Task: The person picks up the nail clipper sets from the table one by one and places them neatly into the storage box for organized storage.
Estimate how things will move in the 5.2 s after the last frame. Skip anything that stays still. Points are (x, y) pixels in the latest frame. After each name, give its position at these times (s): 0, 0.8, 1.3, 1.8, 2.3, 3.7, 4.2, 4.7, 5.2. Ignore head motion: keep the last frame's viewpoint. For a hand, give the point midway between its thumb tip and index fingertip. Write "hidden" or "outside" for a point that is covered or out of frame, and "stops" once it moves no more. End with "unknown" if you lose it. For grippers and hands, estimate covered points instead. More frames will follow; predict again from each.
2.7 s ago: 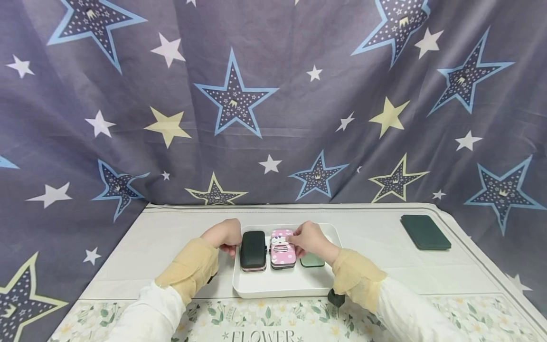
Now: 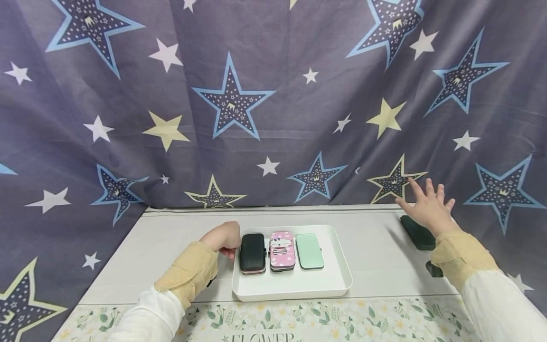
dark green nail clipper case: (421, 233) (421, 233) (421, 230) (421, 231) (420, 232) (420, 232) (417, 225) (414, 215) (408, 207)
right hand: (394, 186) (412, 208) (420, 226) (423, 226) (426, 226) (427, 225) (418, 223) (410, 208) unknown

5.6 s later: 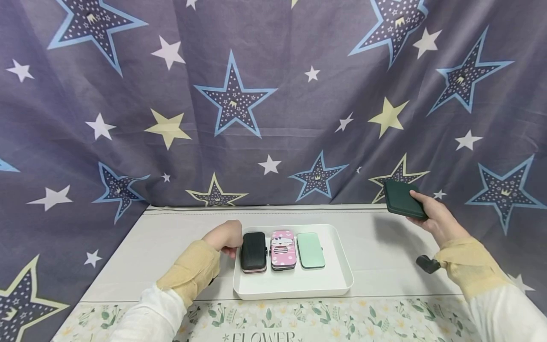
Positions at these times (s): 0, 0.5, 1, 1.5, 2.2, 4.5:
dark green nail clipper case: (405, 199) (391, 195) (377, 198) (358, 207) (330, 225) (314, 248)
right hand: (400, 193) (387, 187) (372, 190) (353, 200) (328, 218) (317, 237)

